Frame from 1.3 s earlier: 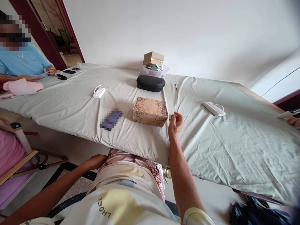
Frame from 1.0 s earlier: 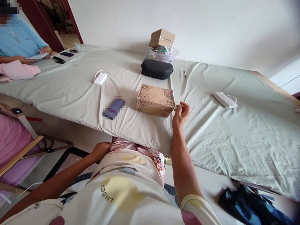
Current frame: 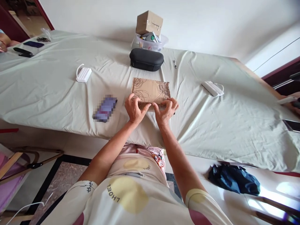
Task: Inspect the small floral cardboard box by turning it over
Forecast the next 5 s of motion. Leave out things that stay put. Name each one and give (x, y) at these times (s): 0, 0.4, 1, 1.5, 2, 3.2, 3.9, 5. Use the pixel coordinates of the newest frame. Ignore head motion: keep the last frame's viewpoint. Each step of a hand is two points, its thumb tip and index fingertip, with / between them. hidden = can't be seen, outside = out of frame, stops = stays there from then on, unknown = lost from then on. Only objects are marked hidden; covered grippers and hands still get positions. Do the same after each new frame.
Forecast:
left hand: (149, 103)/(140, 100) (138, 98)/(136, 97) (147, 108)/(145, 101) (142, 104)/(140, 95) (140, 108)/(135, 98) (145, 107)/(139, 103) (152, 115)/(150, 113) (131, 98)/(131, 98)
right hand: (154, 102)/(160, 103) (164, 102)/(163, 101) (158, 102)/(155, 100) (161, 101)/(160, 101) (156, 109)/(156, 106) (167, 102)/(166, 99) (166, 104)/(176, 93) (167, 105)/(169, 98)

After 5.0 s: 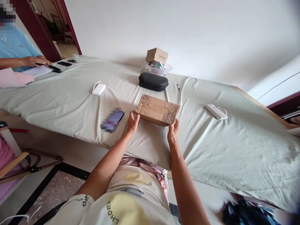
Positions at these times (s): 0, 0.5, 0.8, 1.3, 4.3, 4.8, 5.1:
small floral cardboard box: (157, 110) (156, 115) (158, 114) (156, 117) stops
left hand: (137, 112)/(137, 112) (136, 118)/(137, 113) (143, 117)/(139, 109) stops

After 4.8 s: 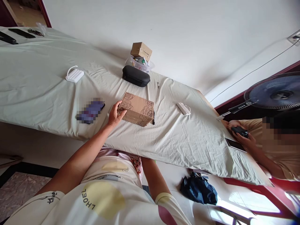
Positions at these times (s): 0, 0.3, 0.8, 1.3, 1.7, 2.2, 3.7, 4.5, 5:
small floral cardboard box: (136, 109) (136, 110) (137, 109) (135, 108) (132, 107) (134, 104) (137, 101) stops
left hand: (125, 110)/(121, 102) (125, 110)/(122, 102) (125, 110)/(122, 101) (128, 113)/(128, 106) (124, 108)/(123, 102) (131, 117)/(130, 107) (127, 111)/(124, 105) (124, 110)/(123, 106) (133, 119)/(121, 100)

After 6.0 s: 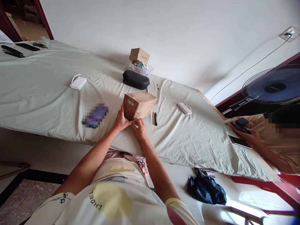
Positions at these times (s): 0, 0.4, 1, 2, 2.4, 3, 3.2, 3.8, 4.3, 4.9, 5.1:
small floral cardboard box: (139, 106) (140, 106) (140, 105) (135, 111) (136, 108) (138, 109) (138, 109) (138, 107) (134, 104) (135, 103) (136, 104)
left hand: (136, 122)/(123, 103) (134, 121)/(124, 103) (127, 114)/(123, 102) (125, 111)/(116, 102) (137, 123)/(134, 111) (129, 117)/(133, 113) (127, 115)/(130, 110) (128, 117)/(125, 114) (124, 113)/(123, 106) (126, 113)/(126, 107) (127, 114)/(127, 106)
right hand: (133, 123)/(132, 122) (133, 122)/(133, 120) (151, 117)/(154, 117) (143, 120)/(144, 119) (138, 121)/(137, 118) (152, 117)/(150, 116) (150, 117)/(148, 118) (145, 119)/(145, 120) (136, 120)/(139, 124) (143, 118)/(145, 117) (144, 118)/(145, 118)

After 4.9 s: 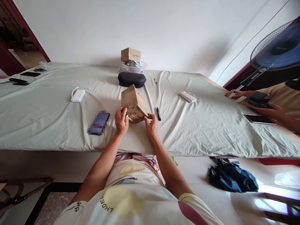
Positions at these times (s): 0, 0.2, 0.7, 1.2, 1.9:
left hand: (126, 115)/(126, 109) (127, 116)/(126, 108) (130, 116)/(131, 108) (132, 116)/(135, 109) (133, 116)/(136, 109)
right hand: (145, 116)/(147, 115) (146, 116)/(147, 116) (147, 117)/(148, 116) (139, 120)/(144, 123) (140, 112)/(140, 109)

